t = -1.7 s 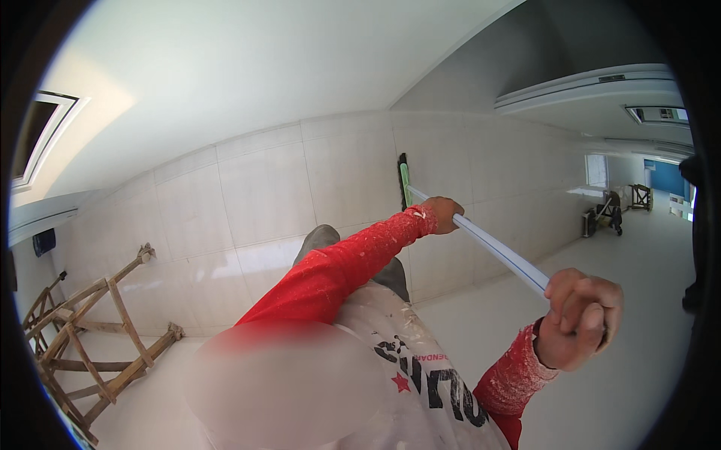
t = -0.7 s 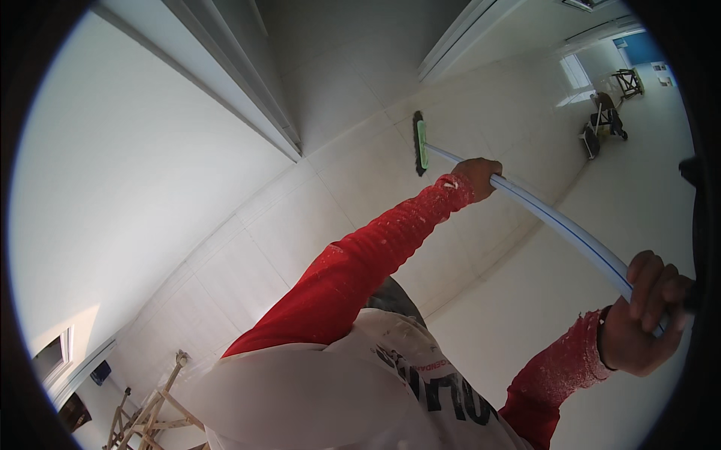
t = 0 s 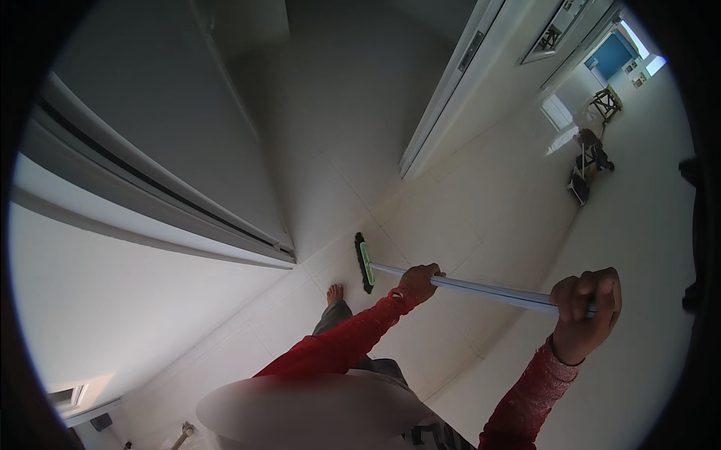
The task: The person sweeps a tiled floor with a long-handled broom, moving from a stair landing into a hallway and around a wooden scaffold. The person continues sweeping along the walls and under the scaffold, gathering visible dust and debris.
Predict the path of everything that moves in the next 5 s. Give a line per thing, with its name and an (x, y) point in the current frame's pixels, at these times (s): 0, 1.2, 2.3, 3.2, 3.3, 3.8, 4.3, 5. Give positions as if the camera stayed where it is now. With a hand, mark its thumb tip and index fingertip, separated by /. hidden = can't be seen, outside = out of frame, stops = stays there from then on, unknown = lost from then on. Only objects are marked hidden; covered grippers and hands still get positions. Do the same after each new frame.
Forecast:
long-handled broom with green head: (444, 282) (410, 244) (514, 157) (514, 121) (516, 122) (520, 123) (557, 131) (569, 142)
white door with lever handle: (169, 112) (169, 112) (169, 112) (161, 90) (159, 85) (168, 46) outside outside
left hand: (440, 277)/(435, 276) (393, 275)/(381, 279) (497, 185)/(495, 178) (230, 29)/(213, 34) (230, 28)/(211, 34) (267, 21)/(256, 17) (405, 24)/(395, 30) (471, 63)/(456, 63)
right hand: (600, 272)/(579, 289) (463, 174)/(471, 183) (578, 111)/(581, 125) (582, 104)/(579, 111) (584, 108)/(581, 115) (591, 115)/(587, 121) (606, 136)/(604, 141) (609, 148)/(605, 153)

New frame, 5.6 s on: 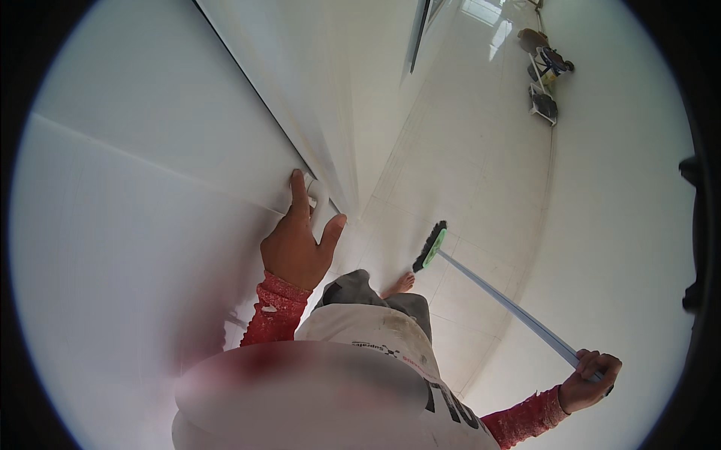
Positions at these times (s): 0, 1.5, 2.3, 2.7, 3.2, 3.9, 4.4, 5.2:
long-handled broom with green head: (490, 290) (385, 368) (404, 265) (389, 294) (349, 290) (428, 124) (393, 196) (425, 271)
left hand: (344, 219)/(300, 178) (357, 331)/(384, 292) (409, 264)/(402, 259) (374, 303)/(373, 293) (349, 300)/(345, 296) (437, 144)/(442, 135) (393, 224)/(400, 215) (397, 284)/(399, 278)
right hand: (619, 363)/(598, 363) outside (411, 407)/(396, 393) (544, 438)/(541, 404) (478, 194)/(467, 219) (551, 76)/(535, 95) (482, 108)/(480, 132) (494, 206)/(496, 223)

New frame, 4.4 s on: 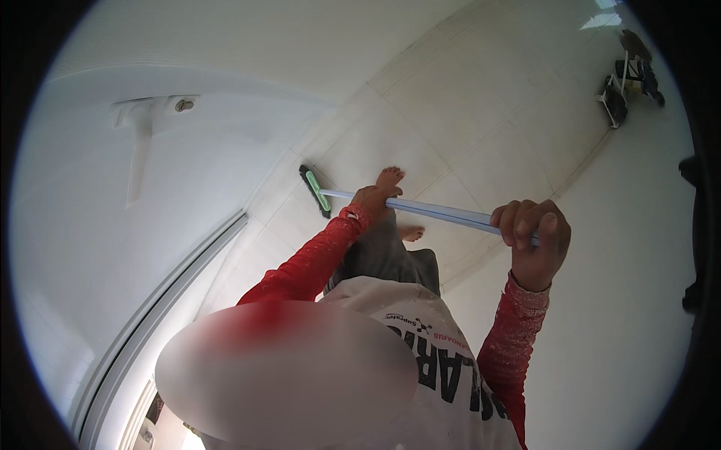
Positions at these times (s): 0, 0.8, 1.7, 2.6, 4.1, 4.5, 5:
long-handled broom with green head: (394, 204) (408, 279) (551, 292) (503, 341) (485, 376) (537, 305) (553, 338)
left hand: (394, 198)/(405, 189) (383, 257)/(387, 250) (522, 258)/(508, 249) (444, 321)/(444, 314) (458, 343)/(459, 335) (514, 261)/(517, 255) (511, 327)/(514, 323)
right hand: (568, 212)/(541, 234) (505, 275)/(497, 289) (631, 345)/(621, 341) (561, 368)/(552, 373) (488, 449)/(482, 443) (517, 389)/(511, 382) (593, 389)/(581, 388)

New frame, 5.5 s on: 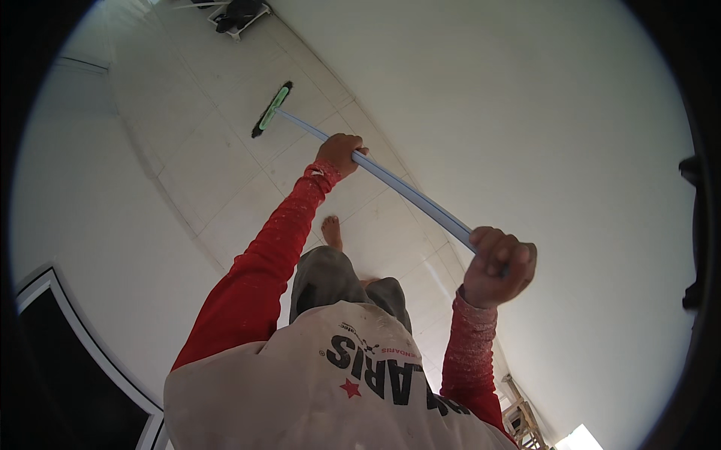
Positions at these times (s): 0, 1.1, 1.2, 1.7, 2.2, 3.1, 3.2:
long-handled broom with green head: (363, 161) (347, 181) (357, 238) (239, 109) (242, 177) (137, 167) (148, 183)
left hand: (368, 144)/(355, 148) (349, 176)/(336, 187) (361, 222)/(358, 232) (262, 89)/(268, 99) (273, 164)/(277, 171) (174, 153)/(181, 158) (182, 178)/(190, 181)
right hand: (530, 243)/(507, 254) outside/(460, 9) (352, 69)/(340, 84) (160, 39)/(198, 36) (133, 63)/(153, 60) unknown

